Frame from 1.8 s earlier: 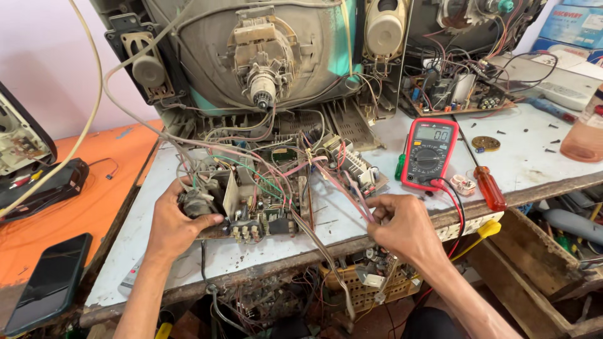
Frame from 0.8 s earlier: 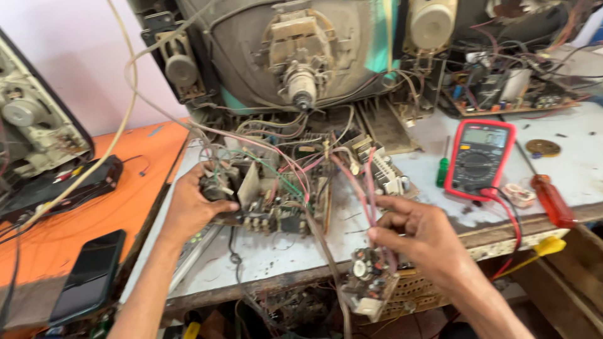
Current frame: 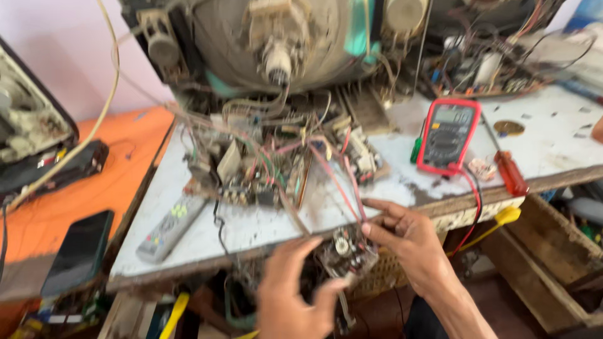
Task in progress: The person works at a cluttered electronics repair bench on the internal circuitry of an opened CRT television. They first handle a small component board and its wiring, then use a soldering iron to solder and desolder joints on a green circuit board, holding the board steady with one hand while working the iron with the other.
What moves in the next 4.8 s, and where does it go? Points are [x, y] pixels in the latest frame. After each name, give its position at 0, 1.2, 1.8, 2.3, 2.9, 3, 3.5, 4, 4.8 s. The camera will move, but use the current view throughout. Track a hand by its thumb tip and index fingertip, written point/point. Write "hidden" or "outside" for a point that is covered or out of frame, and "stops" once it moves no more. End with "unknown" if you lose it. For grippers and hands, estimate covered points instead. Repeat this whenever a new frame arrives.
small green circuit board: [347, 254] [351, 247] [362, 243] [331, 235] [355, 263] stops
yellow soldering iron: [176, 313] [176, 313] [176, 313] [176, 313] [176, 313] [176, 313] outside outside outside
black cable with red lead and cap: [229, 254] [229, 254] [229, 254] [229, 254] [229, 254] [229, 254] [229, 254] outside outside
left hand: [338, 277]/[312, 243] [355, 245]/[343, 220] [353, 249]/[321, 206] [339, 255]/[320, 207] outside/[312, 323] outside outside outside outside
right hand: [365, 228]/[363, 203] [368, 243]/[418, 199] [371, 264]/[375, 212] [437, 275]/[449, 252] [431, 312]/[434, 303] [422, 308]/[425, 301] outside outside outside

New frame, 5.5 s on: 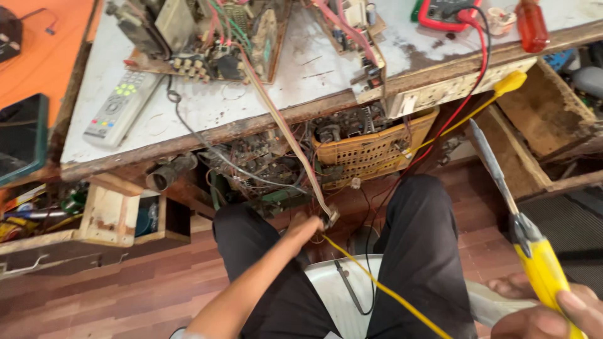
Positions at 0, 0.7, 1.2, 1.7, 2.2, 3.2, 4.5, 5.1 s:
small green circuit board: [368, 81] [368, 81] [368, 81] [368, 81] [368, 81] [346, 91] [324, 87] [326, 87]
yellow soldering iron: [532, 250] [448, 256] [511, 246] [590, 233] outside [602, 30] [553, 116] [422, 171]
black cable with red lead and cap: [240, 171] [248, 147] [183, 164] [180, 183] [182, 158] stops
left hand: [327, 216]/[319, 213] [327, 165]/[335, 175] [262, 153]/[270, 151] [292, 206]/[278, 178] [330, 213]/[324, 178] [355, 97]/[328, 42] [315, 110]/[309, 63] [317, 105]/[308, 65]
right hand: [539, 287]/[531, 262] [426, 271]/[426, 266] outside outside outside outside [551, 113]/[530, 107] [460, 169]/[443, 157]

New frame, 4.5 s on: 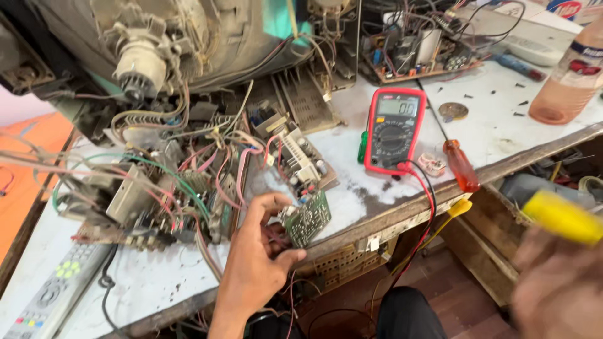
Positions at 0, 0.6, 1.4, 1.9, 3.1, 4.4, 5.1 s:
small green circuit board: [307, 219] [311, 231] [319, 231] [321, 233] [315, 239] [319, 228] [323, 208]
yellow soldering iron: [556, 215] [438, 292] [404, 286] [401, 287] [390, 298] [391, 293] [387, 272]
left hand: [302, 256]/[287, 204] [304, 259]/[287, 212] [312, 255]/[297, 213] [318, 257]/[301, 217] [315, 263]/[295, 222] [319, 255]/[300, 215] [323, 234]/[305, 198]
right hand: [583, 241]/[551, 231] [498, 313]/[468, 293] [446, 295]/[417, 285] [439, 296]/[414, 287] [421, 313]/[403, 300] [422, 309]/[402, 292] [411, 284]/[393, 273]

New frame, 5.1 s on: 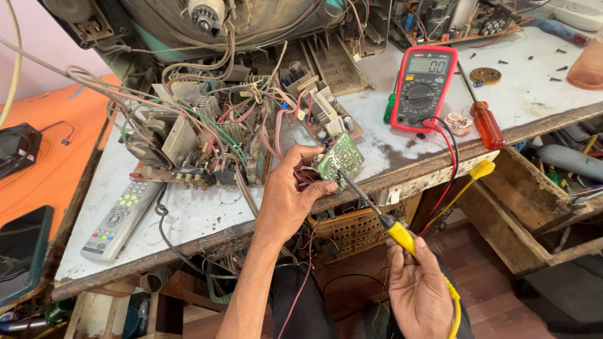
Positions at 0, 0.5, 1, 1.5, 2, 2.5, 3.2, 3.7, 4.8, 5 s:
small green circuit board: [340, 161] [339, 151] [340, 128] [332, 148] [328, 148] [327, 148] [326, 148] [324, 150] [304, 153] [304, 154]
yellow soldering iron: [399, 233] [393, 223] [413, 216] [467, 213] [403, 218] [394, 217] [383, 217] [381, 220] [387, 225] [380, 222]
left hand: [339, 186]/[324, 154] [337, 175]/[323, 147] [324, 147]/[319, 124] [323, 155]/[319, 135] [309, 149]/[309, 134] [308, 147]/[309, 132] [310, 150]/[307, 132] [306, 152]/[304, 135] [281, 152]/[283, 137] [282, 153]/[283, 139]
right hand: [421, 243]/[404, 234] [416, 232]/[399, 223] [447, 229]/[428, 215] [513, 230]/[494, 223] [435, 229]/[421, 218] [427, 225]/[413, 216] [411, 223]/[392, 217] [411, 228]/[393, 220] [422, 236]/[408, 224] [413, 232]/[401, 221]

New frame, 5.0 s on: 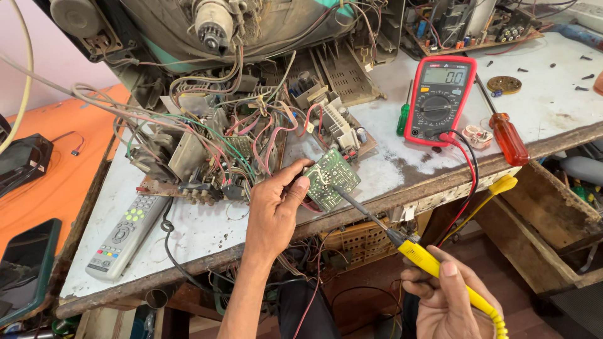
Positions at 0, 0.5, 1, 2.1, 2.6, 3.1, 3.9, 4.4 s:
small green circuit board: [332, 179] [332, 182] [331, 183] [314, 192] [323, 192] stops
yellow soldering iron: [413, 251] [409, 251] [404, 255] [483, 265] [422, 266] [405, 259] [402, 259] [401, 253]
left hand: [308, 179]/[308, 161] [309, 178]/[308, 162] [308, 182]/[307, 164] [311, 188]/[310, 164] [300, 190]/[303, 171] [299, 188]/[302, 171] [300, 191]/[305, 173] [298, 193]/[302, 173]
right hand: [452, 266]/[436, 252] [447, 264]/[430, 251] [438, 271]/[426, 256] [549, 301]/[518, 277] [463, 286]/[447, 273] [442, 274]/[428, 259] [437, 272]/[422, 258] [435, 264]/[417, 250]

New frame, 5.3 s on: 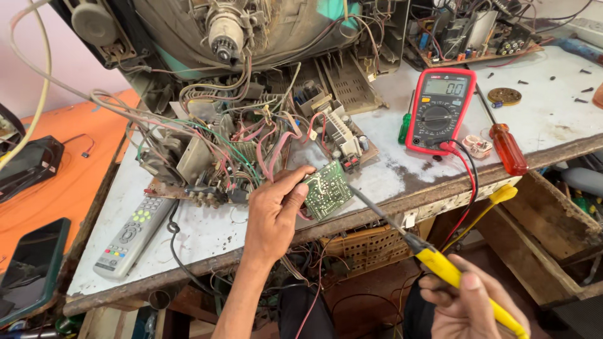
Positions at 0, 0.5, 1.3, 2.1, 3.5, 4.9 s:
small green circuit board: [326, 189] [326, 190] [322, 191] [316, 190] [312, 190] [309, 192]
yellow soldering iron: [431, 259] [408, 253] [400, 251] [433, 253] [396, 251] [401, 255]
left hand: [305, 186]/[309, 168] [305, 185]/[309, 168] [301, 186]/[306, 170] [292, 183]/[298, 168] stops
right hand: [476, 275]/[458, 264] [443, 266]/[430, 252] [435, 263]/[420, 249] [468, 266]/[449, 255] [432, 261]/[415, 248] [436, 268]/[422, 255]

